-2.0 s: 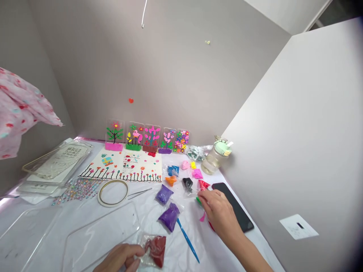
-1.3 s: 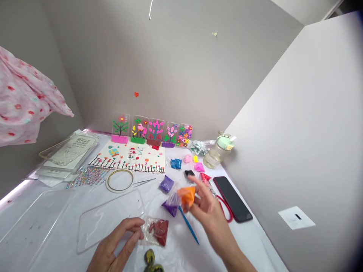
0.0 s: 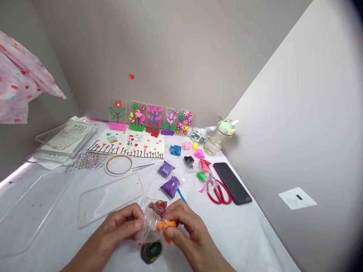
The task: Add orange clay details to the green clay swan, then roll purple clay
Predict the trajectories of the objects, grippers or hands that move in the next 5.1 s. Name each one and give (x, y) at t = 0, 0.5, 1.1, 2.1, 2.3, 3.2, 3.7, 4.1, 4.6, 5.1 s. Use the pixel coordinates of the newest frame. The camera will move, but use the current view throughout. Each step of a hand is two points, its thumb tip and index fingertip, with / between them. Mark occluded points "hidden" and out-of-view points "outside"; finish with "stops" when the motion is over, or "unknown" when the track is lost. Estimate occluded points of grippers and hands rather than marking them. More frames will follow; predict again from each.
bag of orange clay: (160, 226) (160, 228) (160, 234) (192, 189) (191, 185) (154, 230) (192, 190) (189, 190) stops
left hand: (145, 219)/(139, 235) (145, 232)/(151, 222) (142, 229)/(146, 234) (135, 218)/(139, 224) (134, 214)/(138, 228) (137, 227)/(141, 229) (132, 215)/(135, 222) (136, 222)/(137, 225) (135, 222)/(133, 229) (137, 225)/(138, 226)
right hand: (165, 229)/(161, 233) (163, 229)/(157, 232) (159, 238)/(154, 241) (197, 195)/(195, 189) (191, 198)/(189, 189) (157, 239)/(152, 216) (191, 195)/(191, 183) (149, 269)/(157, 244) outside/(150, 245) outside/(151, 249)

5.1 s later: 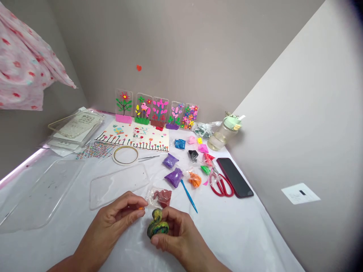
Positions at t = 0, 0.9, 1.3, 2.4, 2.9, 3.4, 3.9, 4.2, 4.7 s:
green and yellow clay swan: (158, 226) (156, 227) (155, 227) (155, 228) (154, 237) stops
small orange clay piece: (142, 209) (147, 216) (148, 217) (149, 219) (152, 221) stops
left hand: (145, 209)/(145, 210) (147, 216)/(148, 218) (148, 217)/(147, 221) (148, 221)/(149, 223) (150, 223)/(151, 225) (149, 224)/(152, 227) (148, 227)/(153, 229) (147, 225)/(153, 225) (145, 224)/(151, 227)
right hand: (147, 254)/(158, 230) (145, 254)/(155, 231) (144, 253)/(153, 231) (146, 246)/(151, 230) (153, 225)/(153, 231) stops

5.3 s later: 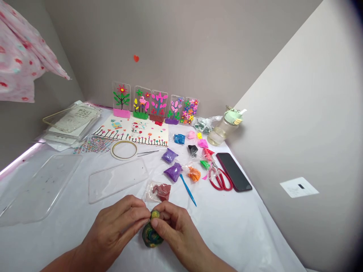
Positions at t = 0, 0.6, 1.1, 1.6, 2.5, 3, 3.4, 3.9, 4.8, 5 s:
green and yellow clay swan: (151, 232) (153, 222) (147, 217) stops
bag of black clay: (192, 150) (192, 150) (192, 150) (192, 150) (153, 206) (150, 208) (150, 209) (155, 203) (189, 151) (189, 151)
small orange clay piece: (149, 213) (149, 210) (148, 205) hidden hidden hidden hidden hidden hidden hidden
left hand: (143, 219)/(151, 219) (149, 213)/(150, 196) (144, 209)/(147, 196) (140, 200)/(142, 194) (139, 210)/(148, 206) (142, 213)/(147, 204) (142, 213)/(147, 209) (139, 221)/(136, 226) (137, 194)/(136, 201) (136, 195)/(129, 211)
right hand: (150, 220)/(152, 224) (150, 219)/(149, 212) (188, 181)/(183, 183) (204, 166)/(196, 162) (152, 217)/(152, 197) (150, 214)/(152, 204) (158, 208)/(151, 203) (164, 201)/(161, 193) (203, 164)/(204, 153) (198, 171)/(194, 160)

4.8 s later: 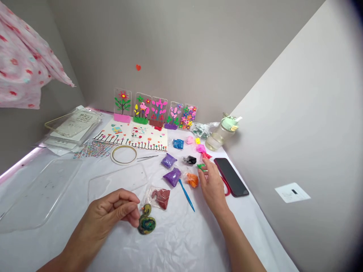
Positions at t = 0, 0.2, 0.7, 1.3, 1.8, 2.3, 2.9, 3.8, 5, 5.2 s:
left hand: (137, 200)/(136, 207) (137, 201)/(129, 217) (139, 203)/(142, 203) (141, 205)/(148, 203) (143, 210)/(141, 216) (144, 210)/(142, 214) (143, 209)/(149, 204) (145, 208)/(151, 206) (144, 213)/(151, 201) (144, 212)/(151, 201)
right hand: (202, 169)/(202, 159) (196, 176)/(193, 166) (168, 203)/(160, 196) (164, 207)/(155, 204) (164, 208)/(155, 205) (162, 209)/(154, 206) (161, 210)/(153, 208) (160, 211)/(153, 210) (145, 242)/(151, 217) (147, 236)/(151, 222)

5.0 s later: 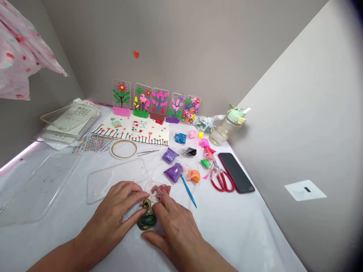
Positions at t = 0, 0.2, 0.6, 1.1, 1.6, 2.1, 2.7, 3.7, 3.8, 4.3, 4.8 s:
green and yellow clay swan: (147, 218) (147, 217) (148, 213) (146, 214) (146, 214) (146, 212) (147, 207) (147, 200) (147, 199) (148, 204) (148, 204)
small black clay piece: hidden hidden hidden hidden hidden hidden (148, 193) (148, 188) (146, 185) (148, 189) (147, 189)
left hand: (144, 209)/(150, 197) (143, 208)/(150, 197) (143, 208)/(145, 196) (143, 205)/(144, 200) (142, 203)/(144, 198) (137, 203)/(143, 196) (136, 195)/(135, 181) (145, 202)/(146, 191) (143, 201)/(147, 191) (145, 204)/(152, 196) (145, 206)/(151, 197)
right hand: (144, 238)/(150, 212) (147, 232)/(151, 218) (151, 226)/(149, 210) (150, 227)/(143, 216) (148, 226)/(143, 214) (143, 227)/(144, 213) (145, 222)/(148, 206) (191, 175)/(194, 162) (186, 182)/(186, 172) (161, 212)/(158, 201) (161, 211)/(159, 204)

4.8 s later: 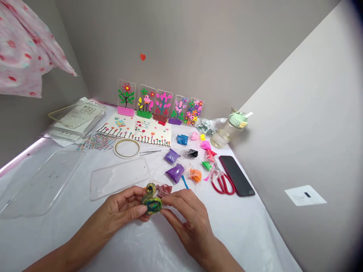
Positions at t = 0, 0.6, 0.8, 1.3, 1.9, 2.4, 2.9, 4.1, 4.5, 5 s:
left hand: (148, 204)/(153, 195) (149, 207)/(151, 203) (149, 207)/(151, 203) (149, 205)/(151, 200) (148, 207)/(150, 202) (149, 210)/(151, 206) (149, 210)/(150, 206) (149, 211)/(153, 202) (148, 210)/(150, 202) (149, 211)/(149, 206)
right hand: (163, 210)/(161, 202) (163, 212)/(161, 209) (163, 212)/(160, 211) (163, 215)/(161, 209) (162, 215)/(160, 207) (165, 211)/(161, 212) (166, 210)/(162, 210) (161, 212)/(161, 207) (163, 212)/(162, 203) (162, 211)/(161, 208)

